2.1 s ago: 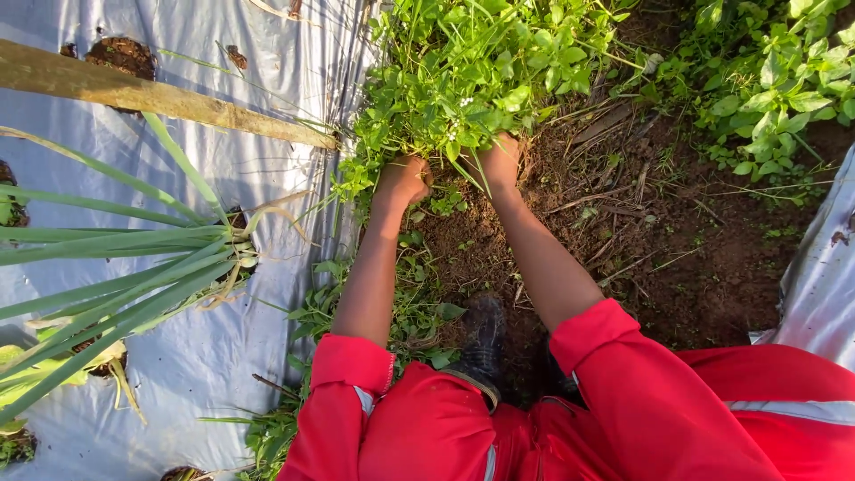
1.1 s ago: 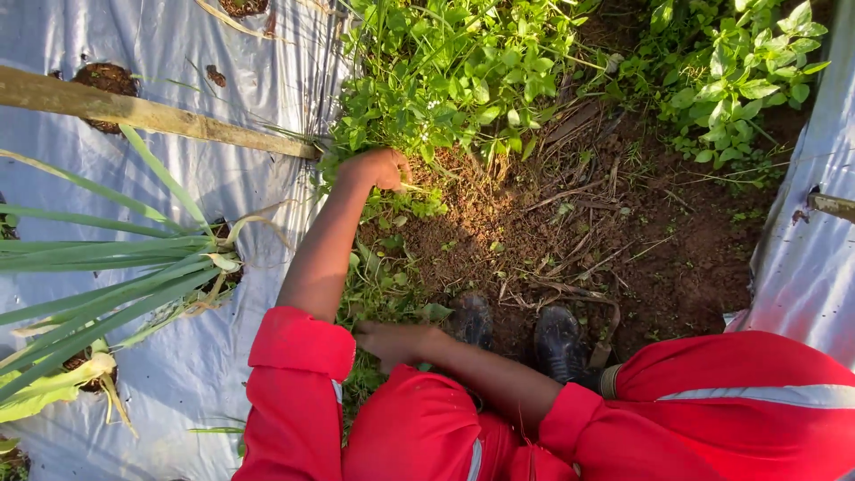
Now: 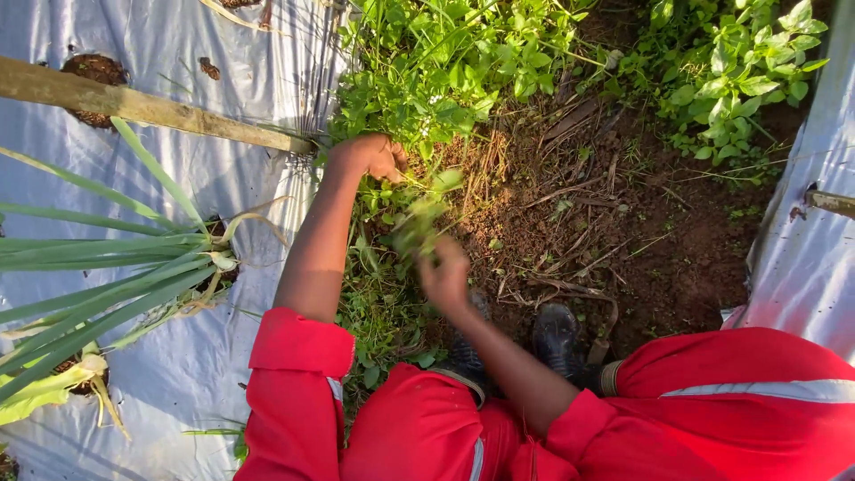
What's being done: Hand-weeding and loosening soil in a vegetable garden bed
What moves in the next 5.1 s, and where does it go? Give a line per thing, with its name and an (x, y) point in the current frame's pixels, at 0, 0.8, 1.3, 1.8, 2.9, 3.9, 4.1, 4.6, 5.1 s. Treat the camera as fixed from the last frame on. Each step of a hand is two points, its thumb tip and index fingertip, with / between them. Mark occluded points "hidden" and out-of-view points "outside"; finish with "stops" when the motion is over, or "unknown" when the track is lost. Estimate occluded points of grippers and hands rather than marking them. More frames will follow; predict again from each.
bunch of green weeds with roots: hidden hidden hidden (543, 162) (563, 167) (473, 156) (474, 174) (481, 149) (443, 169)
left hand: (396, 182)/(386, 169) (450, 215)/(443, 203) (429, 233)/(410, 219) (420, 189)/(401, 185) (415, 192)/(403, 201) (416, 186)/(400, 211) (415, 187)/(400, 212) (414, 189)/(399, 212) (409, 191)/(403, 206)
right hand: (419, 256)/(418, 254) (458, 236)/(462, 229) (443, 201)/(443, 190) (509, 170)/(513, 181) (530, 172)/(531, 184) (469, 176)/(464, 171) (474, 176)/(469, 172) (483, 163)/(477, 160) (437, 188)/(441, 185)

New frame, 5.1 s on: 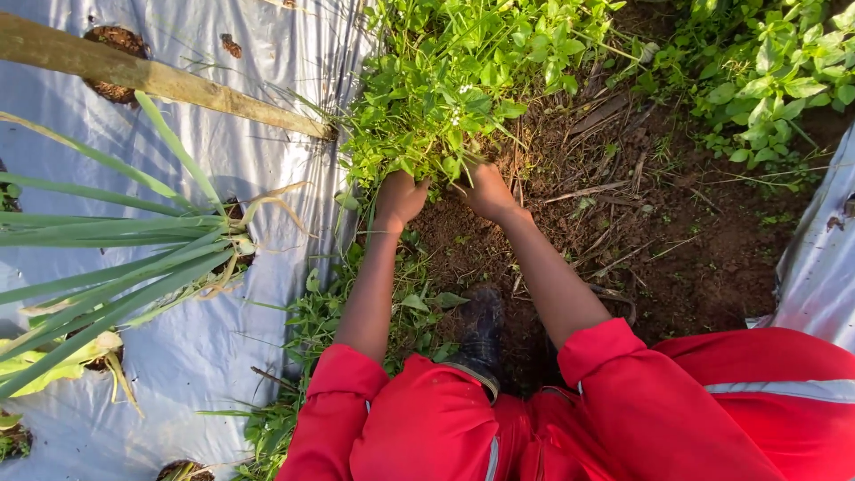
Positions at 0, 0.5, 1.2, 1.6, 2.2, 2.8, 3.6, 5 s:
bunch of green weeds with roots: (464, 158) (460, 147) (586, 142) (464, 172) (478, 154) (537, 133) (502, 143) (460, 124)
left hand: (426, 179)/(419, 194) (428, 174)/(416, 201) (430, 174)/(416, 201) (430, 176)/(418, 201) (419, 164)/(417, 179) (419, 165)/(421, 182) (418, 154)/(425, 172) (410, 154)/(392, 150)
right hand: (457, 177)/(460, 174) (456, 155)/(447, 172) (579, 150)/(573, 161) (473, 196)/(470, 193) (453, 184)/(461, 193) (488, 144)/(490, 148) (461, 165)/(478, 159) (451, 159)/(457, 150)

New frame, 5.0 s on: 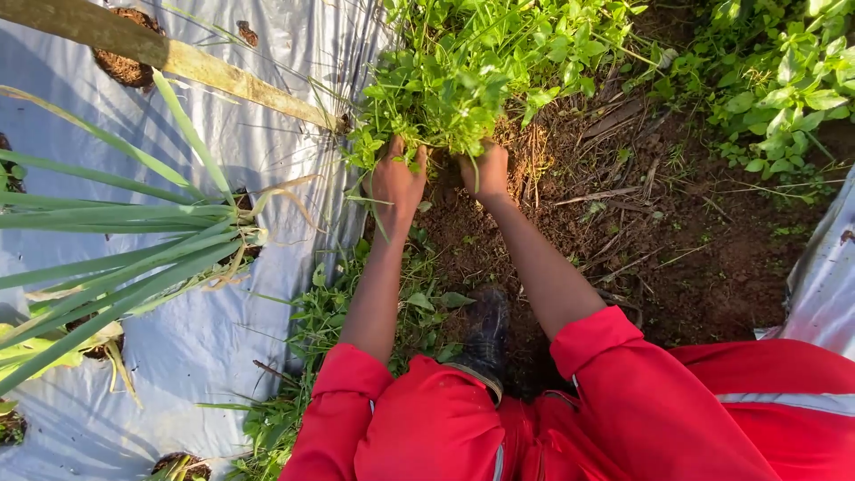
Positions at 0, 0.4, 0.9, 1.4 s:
bunch of green weeds with roots: (472, 123) (517, 134) (486, 135) (461, 134)
right hand: (461, 157)/(467, 149) (484, 162)/(487, 153) (472, 158)/(469, 152) (449, 165)/(451, 156)

